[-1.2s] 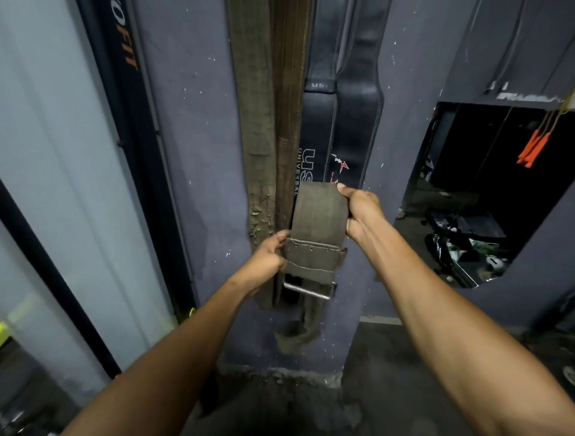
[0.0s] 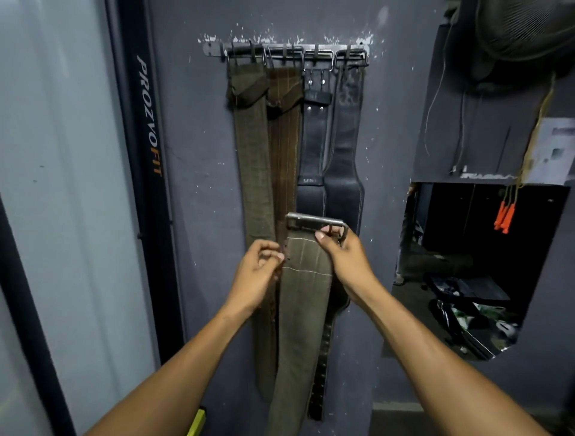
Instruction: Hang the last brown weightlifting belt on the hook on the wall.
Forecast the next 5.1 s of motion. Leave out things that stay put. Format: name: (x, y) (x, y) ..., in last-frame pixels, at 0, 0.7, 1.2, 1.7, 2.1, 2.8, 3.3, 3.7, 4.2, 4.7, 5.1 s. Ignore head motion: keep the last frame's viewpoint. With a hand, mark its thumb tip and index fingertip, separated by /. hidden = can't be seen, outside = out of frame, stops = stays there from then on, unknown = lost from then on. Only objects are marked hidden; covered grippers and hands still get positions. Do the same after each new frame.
olive-brown weightlifting belt with metal buckle: (301, 328) (308, 330) (304, 316) (307, 301) (315, 301) (307, 291) (306, 318) (297, 296) (292, 314) (276, 267) (241, 199)
left hand: (279, 252)/(282, 253) (283, 211)/(288, 229) (299, 241)/(310, 245) (303, 347)/(304, 338) (308, 270)/(312, 267) (301, 340)/(299, 331) (291, 181)/(294, 189) (285, 149)/(282, 150) (290, 180)/(280, 173) (256, 147)/(253, 150) (216, 80)/(223, 88)
right hand: (318, 234)/(318, 233) (308, 223)/(306, 242) (319, 205)/(310, 212) (322, 160)/(312, 163) (320, 155)/(311, 157) (331, 143)/(321, 145) (308, 190)/(298, 191) (291, 335)/(289, 321) (310, 197)/(300, 196) (277, 143)/(278, 163) (242, 77)/(241, 99)

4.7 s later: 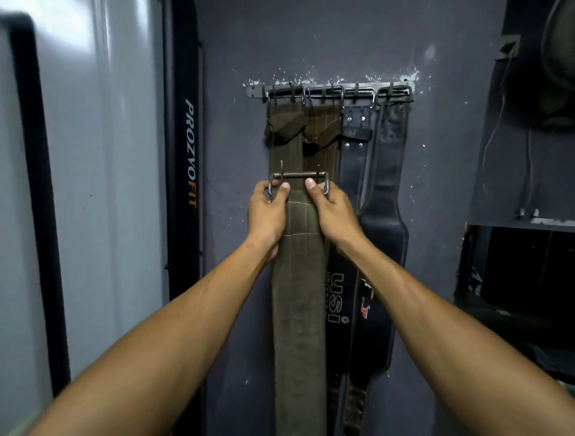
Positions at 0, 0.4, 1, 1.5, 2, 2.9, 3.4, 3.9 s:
olive-brown weightlifting belt with metal buckle: (299, 319) (270, 235) (261, 187) (264, 197) (258, 207) (255, 246) (255, 260) (253, 271)
left hand: (286, 184)/(284, 186) (254, 118)/(260, 125) (248, 82)/(245, 80) (249, 98)/(243, 94) (252, 137)/(259, 141) (250, 239)/(257, 240) (250, 296)/(255, 290) (241, 353)/(225, 336)
right hand: (308, 180)/(309, 200) (278, 114)/(277, 135) (265, 80)/(281, 73) (263, 99)/(278, 91) (257, 137)/(262, 142) (264, 226)/(261, 227) (254, 292)/(256, 283) (253, 349)/(263, 341)

